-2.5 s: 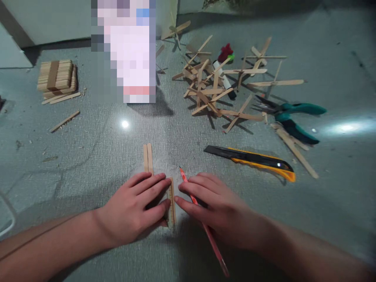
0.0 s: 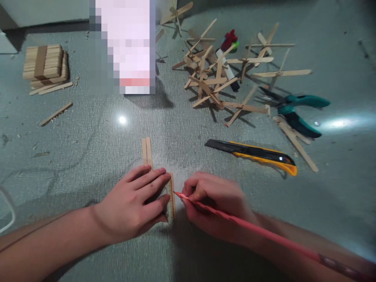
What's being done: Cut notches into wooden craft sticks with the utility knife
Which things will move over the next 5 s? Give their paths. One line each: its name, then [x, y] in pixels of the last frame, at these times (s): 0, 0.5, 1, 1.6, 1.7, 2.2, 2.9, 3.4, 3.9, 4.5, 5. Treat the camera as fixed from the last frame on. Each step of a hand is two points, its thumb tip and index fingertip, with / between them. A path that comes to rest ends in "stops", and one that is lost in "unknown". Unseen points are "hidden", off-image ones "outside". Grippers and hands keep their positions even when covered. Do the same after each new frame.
left hand: [168, 215]/[167, 199] [168, 215]/[167, 199] [168, 216]/[167, 198] [167, 210]/[166, 199] [168, 210]/[167, 198] [166, 209]/[166, 201] [162, 208]/[170, 202] [170, 237]/[169, 204] [171, 248]/[169, 204] [170, 252]/[168, 206] [169, 252]/[169, 205]

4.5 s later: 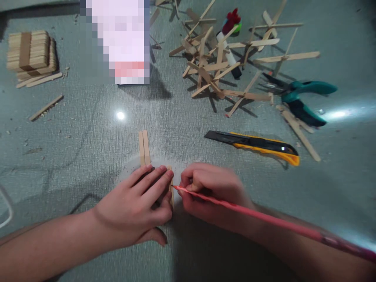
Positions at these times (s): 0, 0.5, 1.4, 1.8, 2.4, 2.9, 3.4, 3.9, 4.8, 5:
red pencil: [250, 212] [249, 215] [250, 215] [250, 211] [252, 214] [251, 214] [231, 224] [210, 225] [218, 224] [218, 222]
left hand: [169, 245]/[166, 199] [168, 244]/[167, 199] [168, 246]/[166, 199] [167, 246]/[166, 200] [167, 246]/[167, 199] [167, 245]/[167, 199] [168, 244]/[167, 198] [168, 232]/[165, 195] [167, 214]/[169, 194] [166, 209]/[170, 192]
right hand: [184, 187]/[200, 201] [187, 192]/[200, 203] [186, 191]/[200, 204] [184, 187]/[201, 200] [185, 192]/[199, 204] [186, 192]/[200, 205] [193, 192]/[185, 195] [187, 190]/[172, 186] stops

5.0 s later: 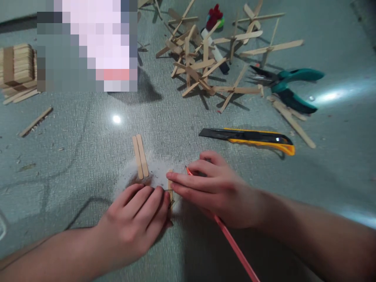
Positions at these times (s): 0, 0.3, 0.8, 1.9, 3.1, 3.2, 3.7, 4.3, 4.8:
red pencil: [220, 223] [220, 220] [220, 220] [240, 216] [248, 216] [248, 216] [248, 213] [248, 206] [247, 208]
right hand: [187, 191]/[173, 192] [188, 188]/[174, 188] [189, 188]/[174, 187] [197, 188]/[186, 192] [184, 193]/[202, 204] [184, 193]/[201, 203] [184, 193]/[200, 202] [182, 193]/[194, 200] [182, 194]/[197, 201]

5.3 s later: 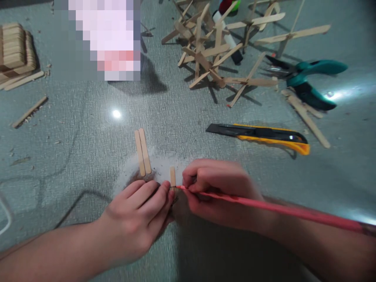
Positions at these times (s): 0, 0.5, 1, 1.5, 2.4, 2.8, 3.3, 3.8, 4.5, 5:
red pencil: [261, 205] [263, 207] [257, 212] [258, 208] [260, 207] [261, 206] [258, 204] [257, 221] [258, 226] [260, 226]
left hand: [170, 209]/[174, 193] [170, 210]/[175, 193] [170, 222]/[176, 202] [170, 219]/[175, 201] [169, 218]/[175, 202] stops
right hand: [187, 191]/[205, 200] [188, 190]/[205, 199] [185, 186]/[186, 194] [184, 185]/[186, 193] [185, 185]/[187, 192] [184, 186]/[185, 192] [184, 185]/[186, 192] [190, 199]/[199, 209] [187, 197]/[202, 211] [188, 197]/[202, 211]

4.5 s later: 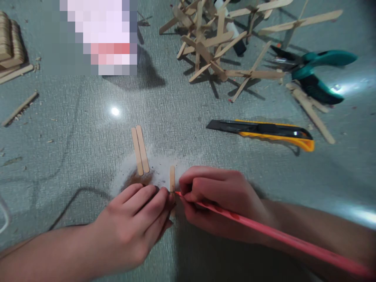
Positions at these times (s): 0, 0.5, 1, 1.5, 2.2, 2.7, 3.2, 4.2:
red pencil: [261, 228] [263, 228] [263, 227] [264, 226] [265, 226] [265, 226] [267, 223] [220, 232]
right hand: [186, 197]/[202, 212] [187, 197]/[202, 212] [187, 198]/[202, 211] [185, 198]/[200, 210] [184, 197]/[199, 209] [184, 198]/[198, 208] [186, 198]/[199, 208] [189, 182]/[172, 178]

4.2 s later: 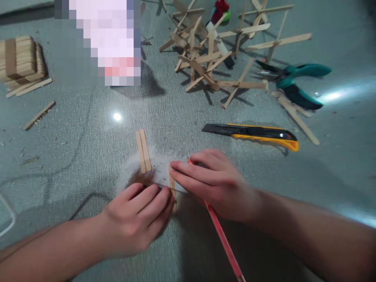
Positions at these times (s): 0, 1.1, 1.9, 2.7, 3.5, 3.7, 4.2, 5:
red pencil: [215, 220] [217, 217] [219, 218] [249, 217] [215, 218] [217, 218] [219, 218] [220, 218]
small clear ruler: [172, 196] [169, 188] [169, 189] [170, 186] [169, 189] stops
right hand: [188, 178]/[172, 175] [188, 178]/[171, 173] [188, 177]/[172, 173] [187, 191]/[199, 199] [189, 183]/[174, 179] stops

